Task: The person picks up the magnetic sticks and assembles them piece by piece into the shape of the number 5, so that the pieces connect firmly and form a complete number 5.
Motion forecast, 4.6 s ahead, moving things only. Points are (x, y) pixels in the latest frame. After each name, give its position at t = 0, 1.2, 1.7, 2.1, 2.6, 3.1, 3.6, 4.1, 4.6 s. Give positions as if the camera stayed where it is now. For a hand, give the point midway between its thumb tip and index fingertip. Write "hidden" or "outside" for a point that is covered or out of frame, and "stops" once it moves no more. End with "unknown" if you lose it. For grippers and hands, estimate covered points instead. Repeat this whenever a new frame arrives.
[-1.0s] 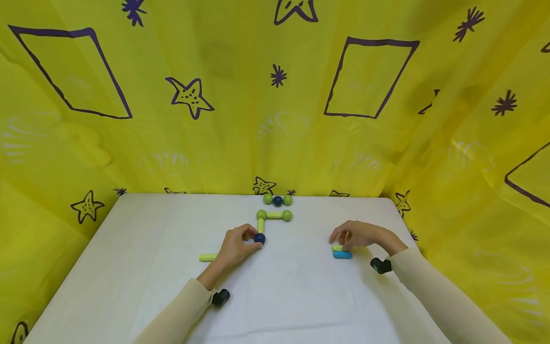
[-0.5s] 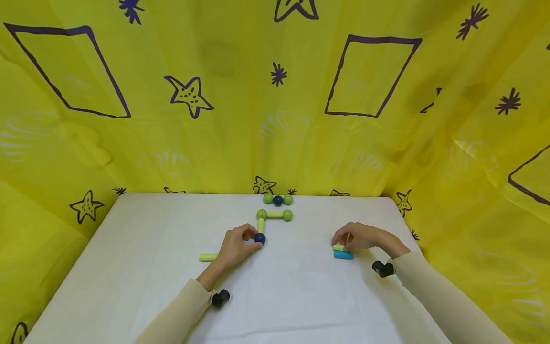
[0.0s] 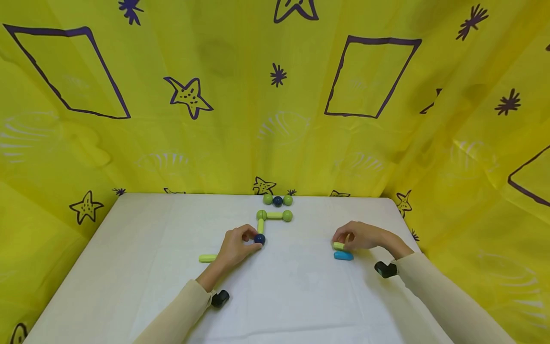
light green magnetic stick: (340, 246) (335, 238) (312, 236) (291, 239) (277, 241) stops
right hand: (342, 247) (339, 239) (314, 238) (292, 239) (278, 240) (275, 240) (275, 240) (282, 237) (293, 224)

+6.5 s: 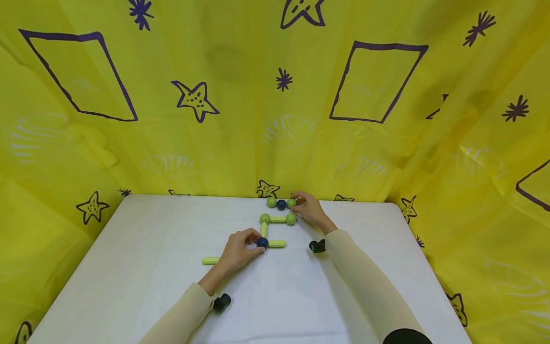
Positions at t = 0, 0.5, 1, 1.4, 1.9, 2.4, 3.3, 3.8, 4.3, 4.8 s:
green magnetic ball: (291, 204) (291, 203) (296, 205) (304, 206) (307, 217) (302, 232) (295, 241) stops
right hand: (295, 204) (296, 204) (299, 206) (308, 207) (312, 218) (306, 233) (300, 242) stops

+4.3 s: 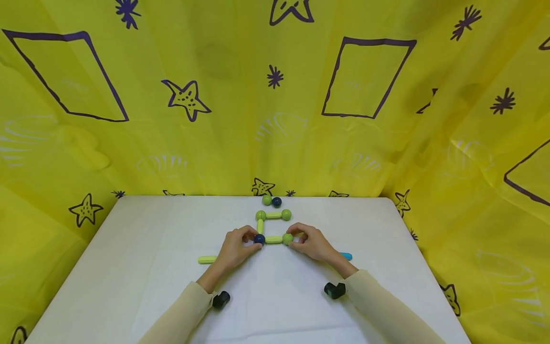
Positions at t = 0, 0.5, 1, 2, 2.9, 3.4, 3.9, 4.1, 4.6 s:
light blue magnetic stick: (346, 256) (346, 256) (346, 256) (346, 256) (341, 255) (341, 253) (341, 250) (337, 250) (321, 252)
right hand: (292, 240) (292, 239) (291, 237) (320, 243) (341, 257) (342, 254) (343, 249) (340, 249) (323, 251)

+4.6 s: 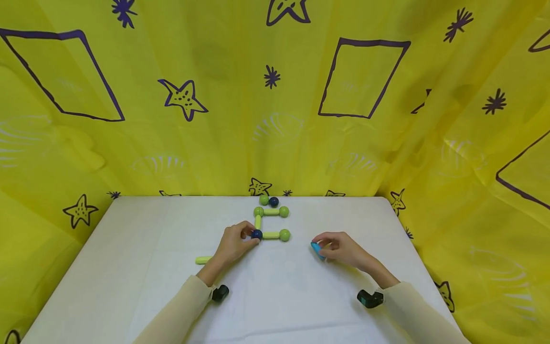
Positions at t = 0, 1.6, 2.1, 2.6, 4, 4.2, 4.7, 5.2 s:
light blue magnetic stick: (318, 250) (287, 249) stops
right hand: (320, 250) (289, 246) (288, 247) (287, 248) (288, 249) (288, 248) (292, 242) (289, 208)

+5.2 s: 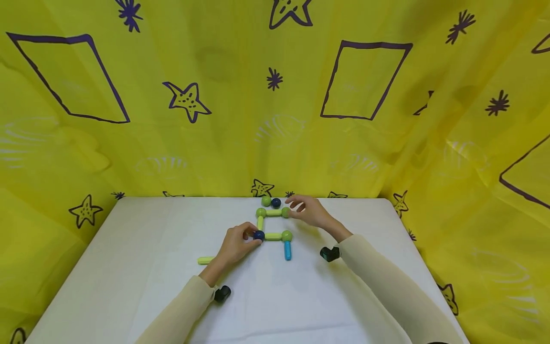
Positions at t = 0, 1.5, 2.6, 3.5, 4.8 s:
dark blue magnetic ball: (276, 203) (276, 202) (280, 202) (293, 211) (299, 251)
right hand: (291, 210) (278, 202) (281, 202) (298, 213) (302, 253)

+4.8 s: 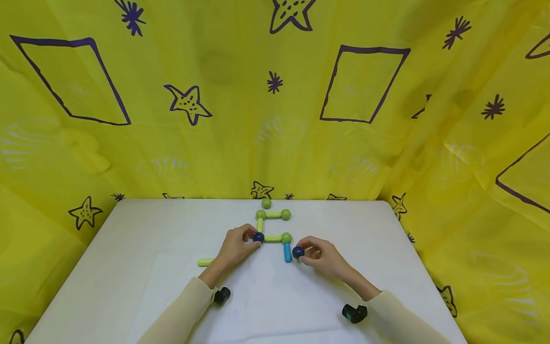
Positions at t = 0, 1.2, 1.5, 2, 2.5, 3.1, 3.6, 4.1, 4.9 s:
dark blue magnetic ball: (298, 252) (293, 266) stops
left hand: (263, 239) (264, 239) (265, 236) (279, 239) (287, 248) (294, 254) (295, 256) (294, 253) (293, 250)
right hand: (302, 255) (296, 268) stops

